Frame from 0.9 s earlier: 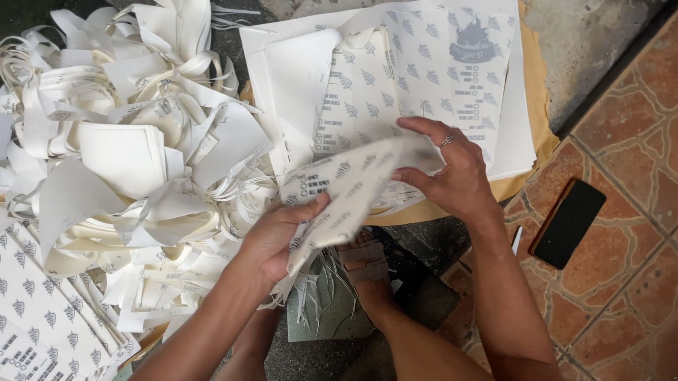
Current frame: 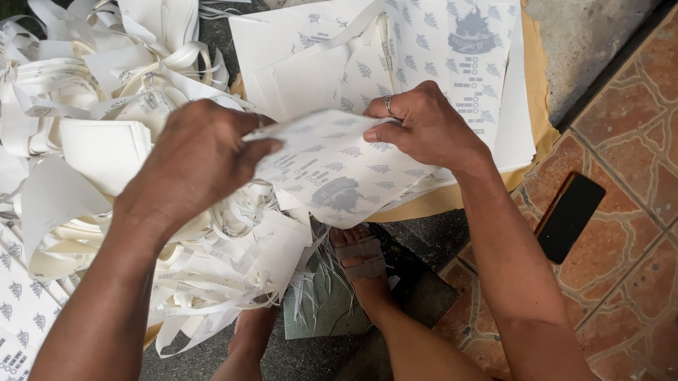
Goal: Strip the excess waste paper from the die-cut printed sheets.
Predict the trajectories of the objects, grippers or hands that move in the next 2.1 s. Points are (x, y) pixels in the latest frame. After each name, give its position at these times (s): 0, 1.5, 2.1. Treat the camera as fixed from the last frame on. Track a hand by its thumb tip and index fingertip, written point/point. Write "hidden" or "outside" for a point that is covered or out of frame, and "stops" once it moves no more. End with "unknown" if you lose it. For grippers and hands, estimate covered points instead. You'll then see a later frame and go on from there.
bunch of die-cut printed paper sheets: (337, 167) (327, 209) (329, 216)
left hand: (283, 146)/(255, 161) (348, 156)/(337, 160) (350, 164)/(343, 155)
right hand: (369, 134)/(379, 138) (407, 163)/(408, 167) (404, 182)/(412, 176)

